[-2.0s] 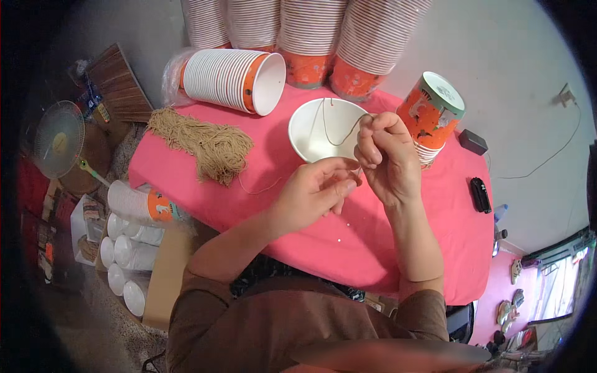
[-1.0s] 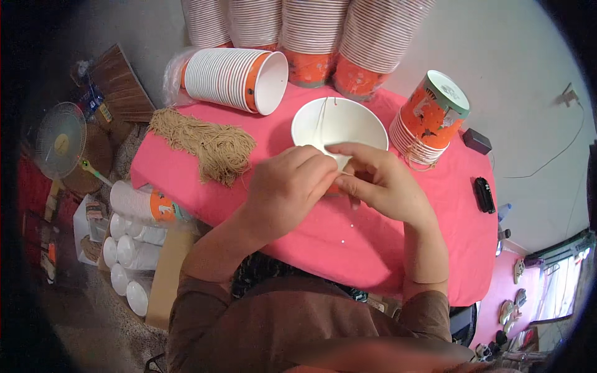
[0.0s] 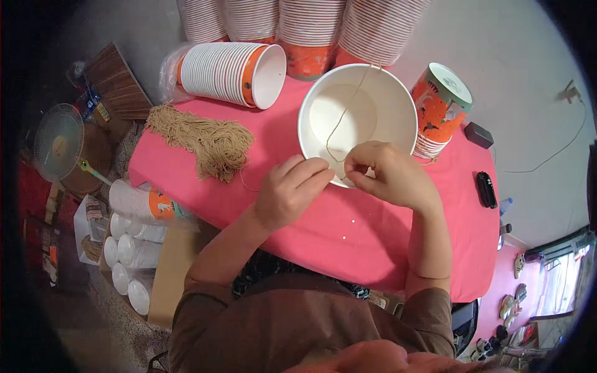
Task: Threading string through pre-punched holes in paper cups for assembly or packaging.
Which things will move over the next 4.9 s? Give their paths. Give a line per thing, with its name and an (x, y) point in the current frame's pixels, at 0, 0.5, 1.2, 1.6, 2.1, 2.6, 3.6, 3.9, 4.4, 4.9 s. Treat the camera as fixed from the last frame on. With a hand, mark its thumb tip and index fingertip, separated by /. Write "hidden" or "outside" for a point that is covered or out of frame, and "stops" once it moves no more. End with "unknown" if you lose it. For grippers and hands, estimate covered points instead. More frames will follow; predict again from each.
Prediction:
orange printed paper bucket: (357, 126) (359, 125) (358, 141) (347, 144) (342, 143) (341, 143) (336, 146) (336, 145) (341, 144) (341, 143)
piece of tan twine: (336, 128) (350, 126) (360, 131) (344, 155) (325, 151) (322, 146) (320, 141) (319, 154) (324, 151) (321, 156)
left hand: (319, 185)/(328, 171) (319, 188)/(327, 172) (324, 171)/(317, 159) (291, 151)/(294, 153) (317, 153)/(319, 150) (309, 148)/(316, 150) (298, 149)/(304, 148) (314, 158)/(323, 156) (325, 163)/(330, 154) (320, 164)/(319, 160)
right hand: (356, 175)/(359, 172) (352, 177)/(355, 174) (346, 177)/(344, 166) (361, 157)/(362, 151) (332, 157)/(333, 149) (332, 153)/(331, 141) (330, 166)/(333, 158) (325, 164)/(332, 159) (331, 155)/(338, 155) (331, 153)/(332, 150)

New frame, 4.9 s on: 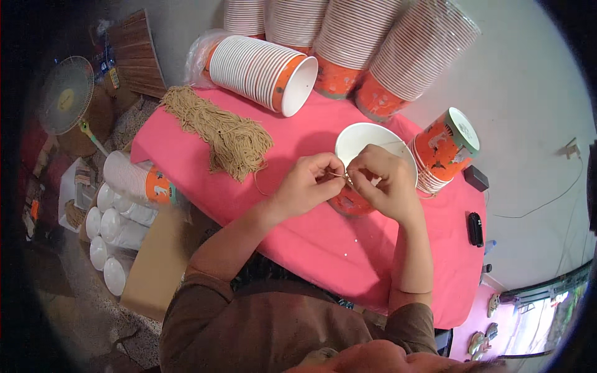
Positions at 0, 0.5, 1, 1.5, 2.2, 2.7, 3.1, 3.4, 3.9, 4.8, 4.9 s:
piece of tan twine: (346, 175) (346, 176) (352, 172) (346, 172) (352, 169) (354, 171) (358, 170) (357, 173) (347, 178) (354, 175) (357, 174)
left hand: (343, 182)/(342, 178) (339, 174)/(338, 170) (334, 168)/(335, 169) (331, 168)/(334, 171) (336, 173)/(338, 171) (328, 174)/(331, 173) (331, 176)/(334, 174) (335, 177)/(340, 172) (334, 178)/(336, 175) (351, 181)/(350, 170) (348, 179)/(348, 172)
right hand: (357, 174)/(358, 172) (352, 174)/(353, 179) (349, 177)/(351, 170) (346, 178)/(347, 173) (366, 165)/(367, 163) (369, 169)/(366, 163) (367, 179)/(366, 158) (359, 182)/(358, 162) (362, 179)/(364, 174) (369, 178)/(368, 174) (368, 179)/(368, 176)

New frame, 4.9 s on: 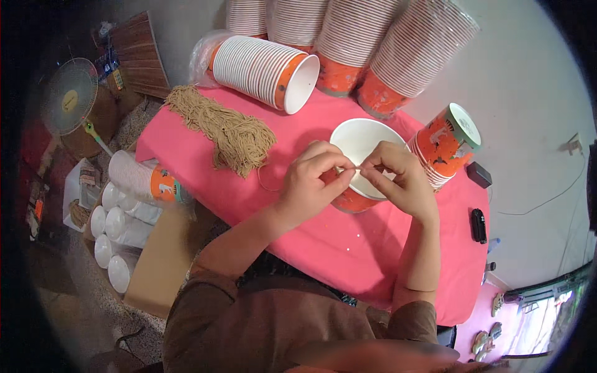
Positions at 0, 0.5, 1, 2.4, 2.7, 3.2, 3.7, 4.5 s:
orange printed paper bucket: (367, 165) (361, 172) (367, 174) (379, 173) (380, 174) (384, 174) (390, 175) (392, 176)
piece of tan twine: (358, 168) (360, 156) (370, 148) (356, 174) (360, 173) (358, 176) (353, 183) (378, 188)
left hand: (350, 173)/(349, 166) (327, 173)/(323, 169) (338, 166)/(339, 162) (350, 174)/(348, 170) (349, 176)/(350, 172) (350, 177)/(350, 171) (351, 176)/(351, 169) (365, 164)/(371, 158)
right hand: (369, 173)/(369, 169) (377, 153)/(381, 151) (388, 154)/(394, 135) (352, 181)/(358, 174) (369, 185)/(374, 181) (363, 190)/(365, 184) (358, 193)/(357, 184) (388, 213)/(389, 206)

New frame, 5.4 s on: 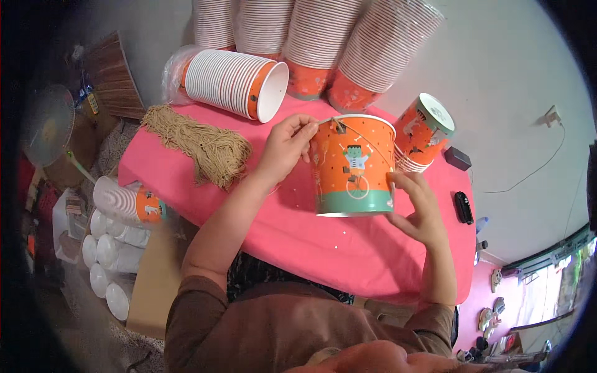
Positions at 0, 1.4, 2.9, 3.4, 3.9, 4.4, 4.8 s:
orange printed paper bucket: (354, 165) (428, 122) (423, 126) stops
piece of tan twine: (365, 141) (407, 154) (407, 154) hidden hidden hidden hidden
orange printed paper bucket: (268, 91) (268, 91) (268, 91) (267, 90) (285, 103) (333, 143) (339, 157)
piece of tan twine: (253, 194) (253, 194) (253, 194) (253, 194) (253, 194) (276, 186) (244, 173)
left hand: (313, 126)/(318, 126) (313, 163)/(317, 163) (317, 161)/(321, 158) (241, 113)/(237, 104) (246, 114)/(241, 107) (272, 189)/(271, 183) (275, 187)/(273, 187)
right hand: (388, 216)/(394, 175) (458, 114)/(453, 124) (395, 177)/(396, 177) (245, 114)/(248, 111) (286, 138)/(286, 136) (357, 179)/(360, 172) (356, 196)/(356, 185)

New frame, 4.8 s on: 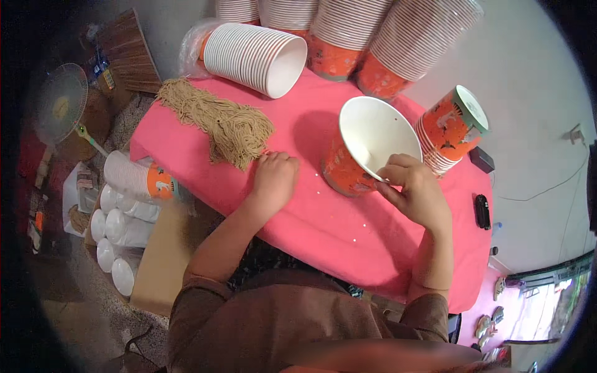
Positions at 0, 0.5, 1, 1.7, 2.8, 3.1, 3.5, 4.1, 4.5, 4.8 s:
orange printed paper bucket: (369, 146) (366, 146) (374, 150) (374, 154) (383, 148) (385, 147) (385, 148) (383, 147) (383, 148) (376, 156)
piece of tan twine: (264, 154) (268, 151) (323, 176) (272, 162) (284, 168) (290, 174) (288, 174) (293, 170) (293, 170) (357, 174)
left hand: (295, 171)/(294, 171) (295, 174)/(292, 172) (320, 177)/(320, 177) (352, 165)/(354, 155) (342, 174)/(349, 151) (351, 185)/(358, 164) (357, 190)/(355, 187) (367, 177)/(363, 174) (370, 177)/(364, 173) (353, 183)/(350, 174)
right hand: (384, 190)/(385, 179) (400, 185)/(396, 169) (409, 171)/(408, 162) (415, 181)/(408, 169) (380, 182)/(385, 170) (371, 195)/(372, 180) (372, 196)/(374, 186) (393, 171)/(395, 168) (379, 168)/(376, 169) (426, 156)/(425, 149)

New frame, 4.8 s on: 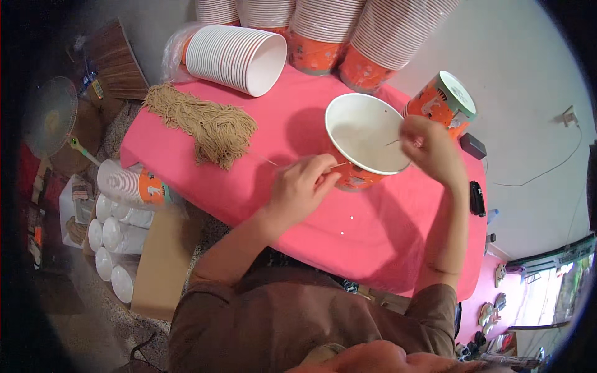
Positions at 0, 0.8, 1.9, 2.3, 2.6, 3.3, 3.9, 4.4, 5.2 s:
piece of tan twine: (339, 165) (334, 162) (344, 153) (334, 125) (313, 144) (307, 147) (305, 145) (306, 145) (314, 145)
left hand: (335, 174)/(331, 166) (316, 177)/(324, 170) (319, 135)/(322, 135) (328, 148)/(333, 148) (304, 134)/(308, 136) (299, 147)/(304, 144) (309, 151)/(313, 146) (312, 149)/(309, 144) (299, 142)/(302, 144)
right hand: (410, 142)/(408, 136) (400, 170)/(400, 162) (373, 156)/(375, 156) (346, 118)/(349, 115) (331, 152)/(330, 134) (323, 137)/(327, 130) (313, 146)/(321, 139) (311, 142)/(325, 151) (317, 148)/(314, 141)

